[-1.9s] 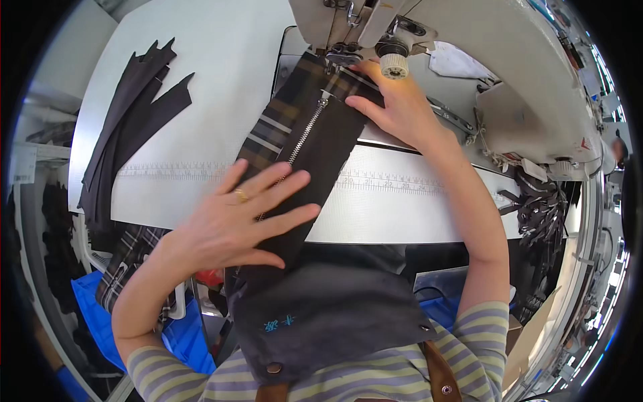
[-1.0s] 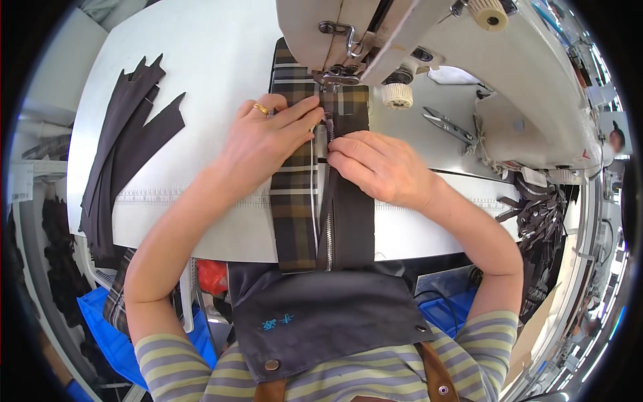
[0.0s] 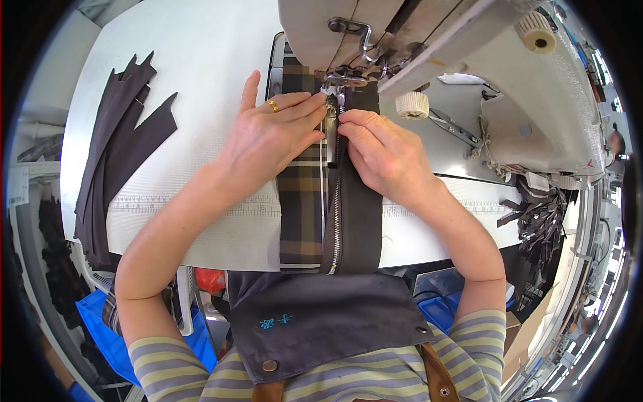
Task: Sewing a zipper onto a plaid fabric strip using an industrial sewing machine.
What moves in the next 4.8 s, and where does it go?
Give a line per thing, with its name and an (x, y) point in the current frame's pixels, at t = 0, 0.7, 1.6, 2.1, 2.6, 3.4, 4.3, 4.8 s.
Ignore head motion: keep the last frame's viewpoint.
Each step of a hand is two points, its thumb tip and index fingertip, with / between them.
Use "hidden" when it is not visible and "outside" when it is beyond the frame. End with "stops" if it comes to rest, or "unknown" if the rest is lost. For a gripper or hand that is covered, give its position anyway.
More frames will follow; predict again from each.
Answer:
dark fabric strip with notched end: (137, 147) (137, 147) (137, 147) (137, 147) (213, 243) (194, 220) (231, 220) (241, 259)
left hand: (315, 135)/(319, 109) (315, 137)/(317, 118) (304, 128)/(318, 108) (295, 137)/(301, 119) (241, 279)/(255, 256) (184, 256)/(169, 212) (219, 231)/(218, 187) (216, 265)/(248, 238)
right hand: (352, 144)/(346, 127) (346, 142)/(342, 125) (334, 151)/(329, 123) (338, 150)/(330, 123) (338, 143)/(329, 119) (345, 138)/(335, 117) (333, 145)/(330, 124) (332, 147)/(328, 123)

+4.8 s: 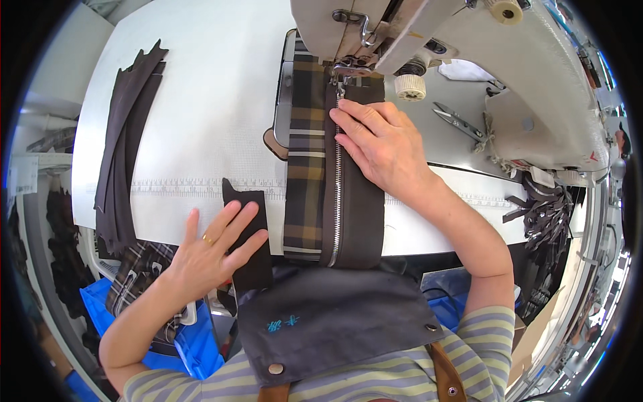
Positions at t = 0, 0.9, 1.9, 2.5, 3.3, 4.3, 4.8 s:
dark fabric strip with notched end: (249, 246) (295, 177) (284, 172) (297, 172) (301, 174) (297, 175) (291, 173)
left hand: (224, 250)/(257, 224) (301, 121)/(329, 98) (297, 118)/(325, 100) (299, 125)/(333, 107) (300, 129)/(334, 109) (289, 133)/(335, 101) (309, 132)/(336, 101)
right hand: (341, 138)/(337, 114) (342, 142)/(342, 118) (340, 145)/(341, 117) (347, 144)/(347, 118) (346, 142)/(358, 100) unknown

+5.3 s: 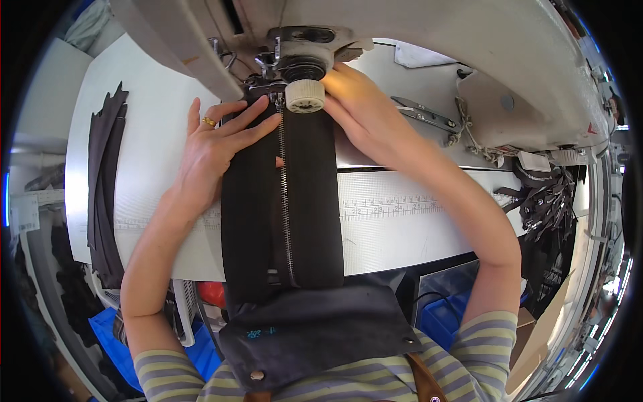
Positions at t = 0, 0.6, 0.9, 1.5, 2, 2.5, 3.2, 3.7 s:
dark fabric strip with notched end: (248, 193) (256, 196) (257, 195) (259, 194) (260, 195) (256, 189) (256, 189) (265, 191)
left hand: (253, 153)/(276, 117) (234, 148)/(278, 117) (261, 155)/(279, 119) (238, 148)/(283, 124) (234, 157)/(282, 130) (228, 143)/(279, 114) (242, 138)/(277, 113) (235, 149)/(277, 117)
right hand: (319, 100)/(310, 82) (297, 94)/(297, 102) (295, 108)/(294, 92) (295, 102)/(296, 90) (294, 106)/(297, 92) (311, 100)/(311, 91) (329, 128)/(300, 107) (319, 147)/(294, 128)

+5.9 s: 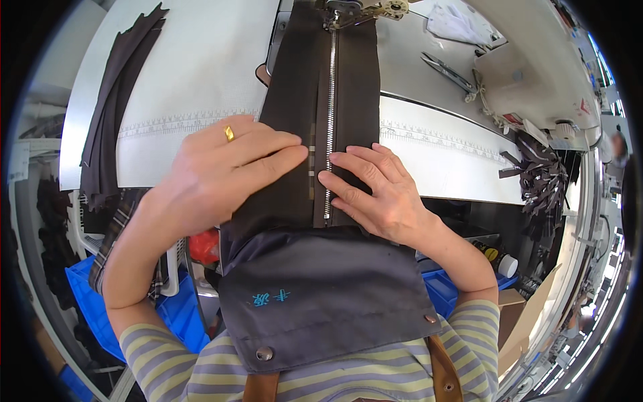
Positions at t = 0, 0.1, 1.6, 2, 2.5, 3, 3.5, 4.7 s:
plaid fabric panel with metal zipper: (327, 121) (330, 120) (326, 111) (328, 109) (331, 107) (331, 104) (330, 97) (329, 83)
dark fabric strip with notched end: (284, 126) (300, 120) (298, 109) (301, 107) (303, 108) (303, 107) (303, 97) (306, 25)
left hand: (263, 188)/(304, 161) (284, 188)/(311, 160) (330, 55)/(352, 49) (322, 67)/(328, 40) (318, 90)/(324, 51) (320, 87)/(325, 50) (323, 92)/(324, 48) (308, 69)/(321, 47)
right hand: (342, 199)/(328, 174) (341, 201)/(328, 176) (333, 210)/(318, 179) (334, 210)/(320, 180) (340, 210)/(323, 186) (336, 211)/(321, 186) (346, 185)/(326, 156) (359, 75)/(329, 54)

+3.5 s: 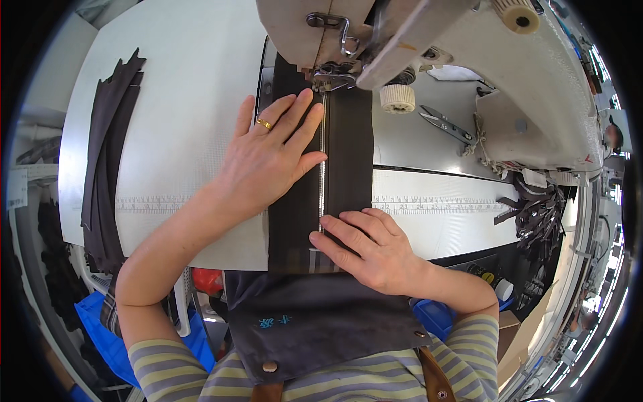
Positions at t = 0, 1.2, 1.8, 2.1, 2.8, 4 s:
plaid fabric panel with metal zipper: (323, 169) (321, 151) (318, 141) (310, 145) (306, 110) (308, 135)
dark fabric strip with notched end: (295, 171) (294, 83) (294, 75) (294, 73) (305, 76) (301, 78)
left hand: (316, 159)/(314, 111) (299, 136)/(312, 111) (299, 112)/(307, 98) (304, 107)/(307, 93) (304, 91)/(312, 86) (305, 92)/(309, 91)
right hand: (341, 256)/(321, 233) (354, 137)/(320, 120) (364, 93)/(356, 106) (318, 111)/(332, 108) (260, 148)/(259, 129) (326, 190)/(322, 176)

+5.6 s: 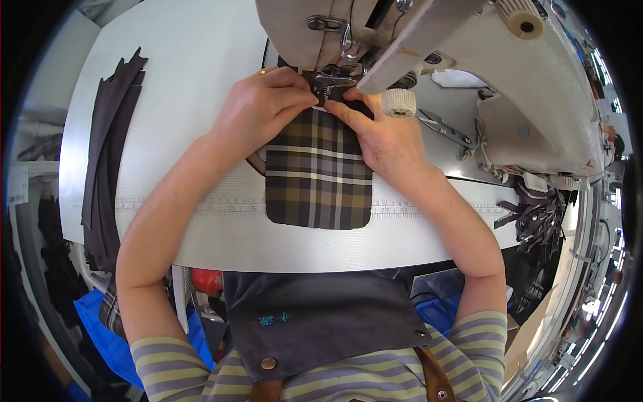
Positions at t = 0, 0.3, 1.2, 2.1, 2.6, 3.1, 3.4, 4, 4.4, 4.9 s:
plaid fabric panel with metal zipper: (318, 149) (321, 149) (320, 139) (319, 137) (317, 138) (328, 137) (314, 141) (320, 139) stops
left hand: (302, 105)/(310, 99) (295, 110)/(311, 103) (288, 100)/(306, 95) (284, 100)/(305, 94) (278, 99)/(301, 92) (298, 96)/(318, 93) (283, 101)/(301, 96) (288, 98)/(308, 94) (286, 97)/(308, 94) (282, 88)/(294, 78)
right hand: (356, 129)/(335, 112) (360, 121)/(332, 103) (350, 120)/(328, 103) (353, 116)/(338, 101) (359, 113)/(350, 101) unknown

